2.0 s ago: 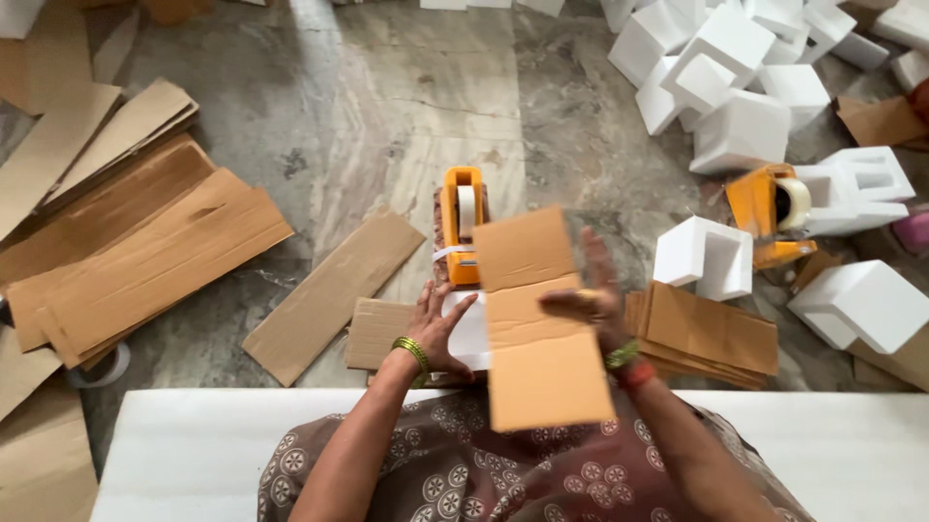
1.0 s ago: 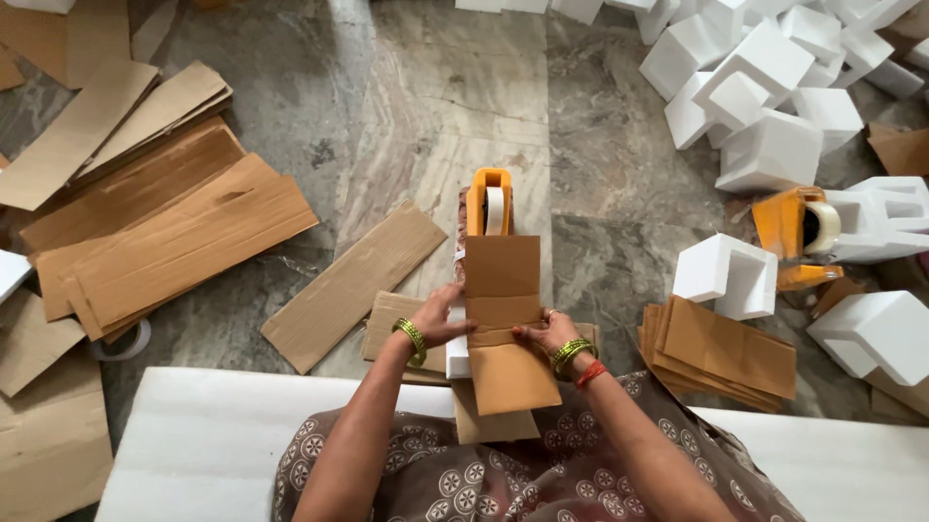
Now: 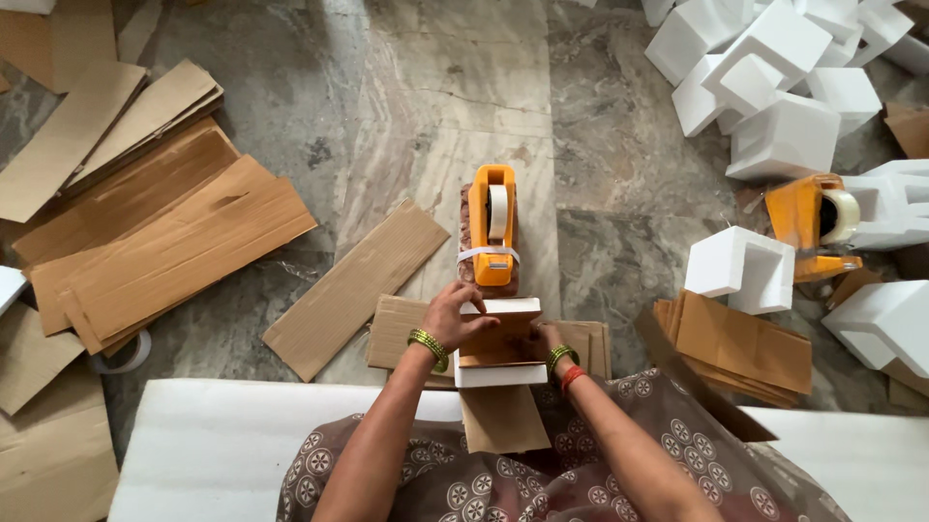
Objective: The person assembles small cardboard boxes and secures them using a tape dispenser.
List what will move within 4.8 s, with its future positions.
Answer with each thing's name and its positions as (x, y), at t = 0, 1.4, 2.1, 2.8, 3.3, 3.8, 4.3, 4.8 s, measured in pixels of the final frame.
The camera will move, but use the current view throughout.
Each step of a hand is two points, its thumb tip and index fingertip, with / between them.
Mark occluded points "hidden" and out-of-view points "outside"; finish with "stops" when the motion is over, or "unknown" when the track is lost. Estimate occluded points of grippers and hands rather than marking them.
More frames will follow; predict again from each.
tan cardboard sheet: (694, 380) (706, 364) stops
left hand: (492, 322)/(477, 308) (482, 312)/(492, 292) (465, 310)/(489, 291) (480, 314)/(488, 291) (471, 310)/(492, 289) (468, 311)/(494, 294) (466, 317)/(494, 298) (466, 323)/(493, 306)
right hand: (505, 335)/(510, 330) (530, 320)/(528, 276) (509, 316)/(506, 289) (505, 250)/(515, 259) (522, 328)/(521, 329) (514, 341)/(518, 327) (520, 316)/(525, 309) (504, 277)/(507, 287)

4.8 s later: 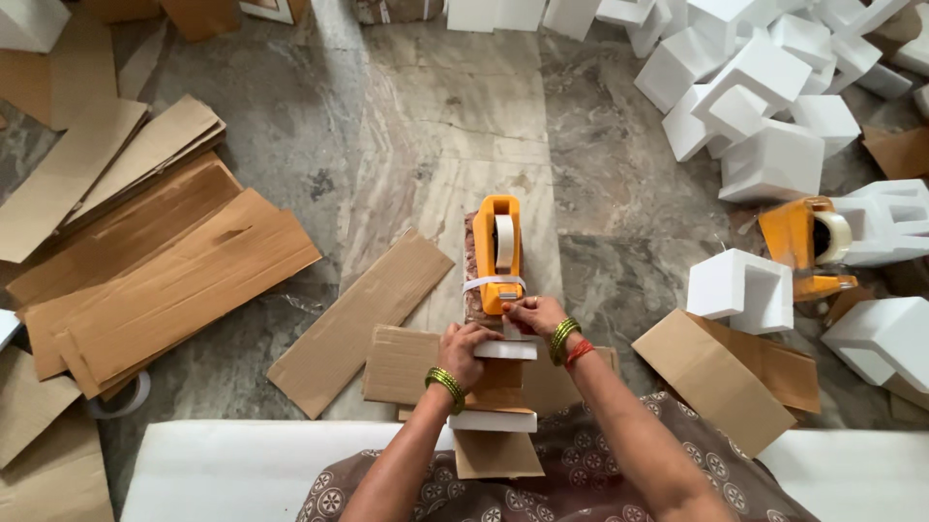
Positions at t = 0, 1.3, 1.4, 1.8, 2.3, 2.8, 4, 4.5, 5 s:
white U-shaped foam block: (496, 387) (523, 381) (523, 379) (530, 383) (524, 376) (527, 377) stops
creased brown cardboard liner: (498, 383) (519, 377) (519, 375) (518, 377) (517, 376) (523, 370) (525, 379) stops
left hand: (474, 356)/(500, 338) (504, 354)/(506, 328) (504, 354)/(505, 328) (498, 353)/(511, 330) (511, 357)/(508, 328) stops
right hand: (507, 306)/(510, 316) (513, 287)/(515, 292) (525, 298)/(521, 302) (515, 373)/(515, 381) (512, 369)/(506, 364) (530, 332)/(537, 334) (510, 301)/(510, 308) (504, 303)/(510, 309) (499, 320)/(513, 307)

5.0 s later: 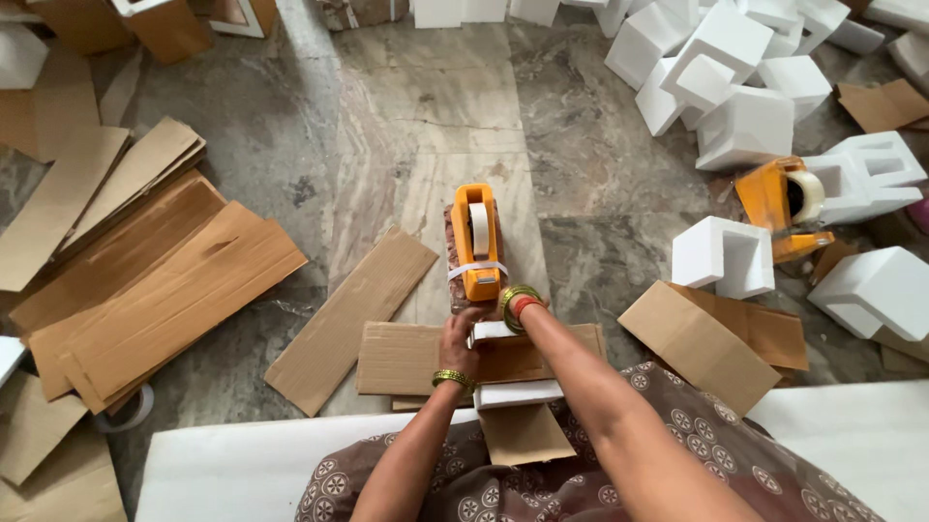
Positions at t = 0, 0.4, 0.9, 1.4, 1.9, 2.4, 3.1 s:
white U-shaped foam block: (515, 365) (507, 370) (533, 350) (516, 355) (502, 363) (498, 361) (487, 361)
creased brown cardboard liner: (512, 361) (504, 368) (536, 341) (515, 363) (496, 363) (497, 360) (486, 358)
tan cardboard sheet: (525, 434) (525, 434) (510, 398) hidden hidden hidden hidden
left hand: (485, 343)/(479, 315) (469, 350)/(468, 331) (488, 344)/(476, 357) (501, 361)/(472, 320) (472, 346)/(480, 307) (477, 343)/(482, 313) (462, 335)/(483, 313)
right hand: (479, 312)/(493, 299) (493, 354)/(486, 322) (553, 333)/(565, 317) (527, 362)/(555, 352) (537, 319)/(541, 301) (511, 330)/(497, 308) (516, 327)/(506, 310)

